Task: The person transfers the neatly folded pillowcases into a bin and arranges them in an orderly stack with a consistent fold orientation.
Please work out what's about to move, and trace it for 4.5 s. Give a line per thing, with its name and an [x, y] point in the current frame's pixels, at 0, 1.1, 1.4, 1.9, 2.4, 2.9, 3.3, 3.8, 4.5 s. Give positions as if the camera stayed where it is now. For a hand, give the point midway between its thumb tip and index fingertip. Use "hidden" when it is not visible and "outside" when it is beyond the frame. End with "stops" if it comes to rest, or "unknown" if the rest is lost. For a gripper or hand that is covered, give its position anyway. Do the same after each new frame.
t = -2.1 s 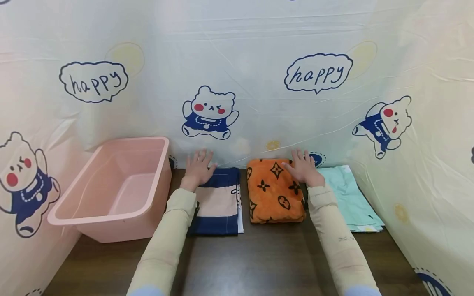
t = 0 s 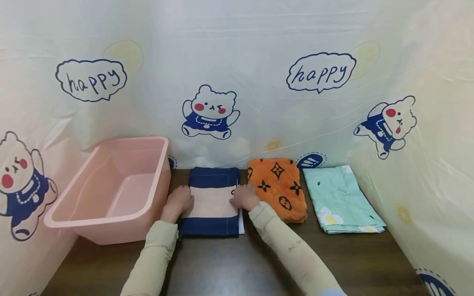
navy and pink striped pillowcase: [213, 201] [215, 201] [217, 200] [219, 199] [220, 196] [221, 194] stops
left hand: [183, 197] [189, 199] [192, 195] [194, 187] [195, 186] [197, 182] stops
right hand: [228, 203] [228, 196] [229, 194] [231, 190] [233, 189] [235, 187] stops

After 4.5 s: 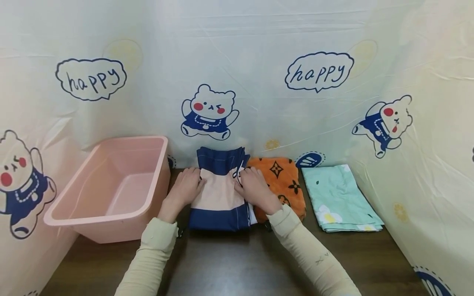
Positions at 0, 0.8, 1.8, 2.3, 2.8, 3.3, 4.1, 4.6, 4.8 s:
navy and pink striped pillowcase: [220, 191] [217, 188] [214, 184] [213, 183] [210, 180] [208, 178] [205, 177] [203, 175] [201, 174]
left hand: [195, 178] [194, 174] [190, 169] [189, 168] [187, 166] [184, 163] [179, 160] [176, 159] [175, 159]
right hand: [232, 183] [230, 182] [228, 179] [226, 177] [223, 175] [221, 173] [219, 171] [217, 169] [216, 169]

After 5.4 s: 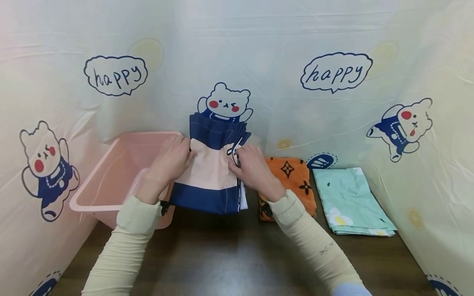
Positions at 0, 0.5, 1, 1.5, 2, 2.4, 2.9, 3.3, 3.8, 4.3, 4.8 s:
navy and pink striped pillowcase: [210, 165] [205, 163] [202, 160] [199, 157] [194, 156] [189, 155] [185, 155] [180, 155] [176, 153] [171, 151] [166, 151]
left hand: [184, 149] [179, 147] [175, 144] [170, 142] [165, 142] [161, 139] [158, 140] [151, 140] [147, 138] [142, 138] [137, 138]
right hand: [227, 162] [223, 160] [221, 156] [217, 154] [213, 154] [208, 152] [204, 151] [199, 151] [197, 151] [192, 148] [187, 148]

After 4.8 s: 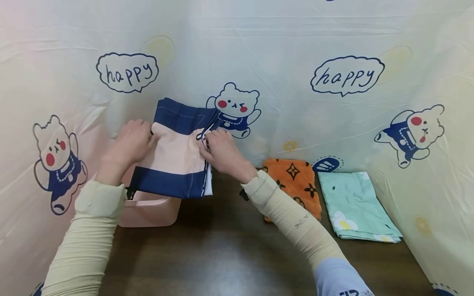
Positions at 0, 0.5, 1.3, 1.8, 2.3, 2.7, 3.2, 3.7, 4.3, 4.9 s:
navy and pink striped pillowcase: [175, 149] [169, 149] [161, 150] [157, 152] [151, 154] [148, 156] [143, 158] [142, 160] [143, 163] [156, 186]
left hand: [146, 135] [141, 134] [133, 136] [129, 137] [124, 138] [121, 140] [115, 142] [113, 143] [116, 144] [122, 147]
right hand: [196, 147] [189, 145] [182, 146] [177, 147] [170, 150] [167, 152] [163, 154] stops

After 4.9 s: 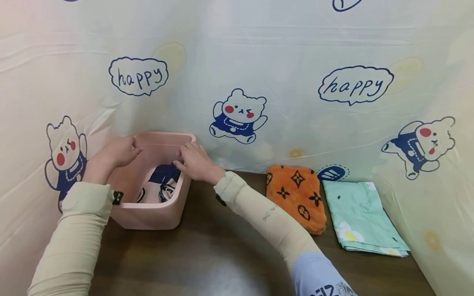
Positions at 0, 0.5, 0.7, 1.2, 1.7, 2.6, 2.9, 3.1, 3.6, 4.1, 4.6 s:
left hand: [130, 148] [157, 153] [177, 160] [234, 189] [255, 196] [269, 201] [270, 202] [269, 205] [270, 203] [268, 206] [269, 207]
right hand: [169, 159] [194, 173] [210, 182] [257, 194] [290, 200] [309, 208] [309, 210] stops

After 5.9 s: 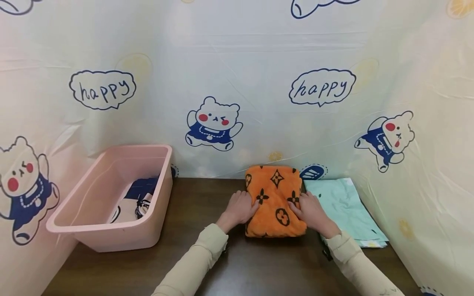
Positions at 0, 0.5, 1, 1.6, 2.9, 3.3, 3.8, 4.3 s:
orange patterned pillowcase: [275, 201] [271, 199] [269, 197] [266, 193] [258, 191] [255, 190] [252, 190] [248, 188]
left hand: [246, 205] [242, 203] [241, 202] [237, 198] [229, 195] [226, 194] [223, 192] [220, 191]
right hand: [289, 209] [286, 206] [284, 205] [280, 200] [272, 197] [267, 195] [265, 196] [262, 195]

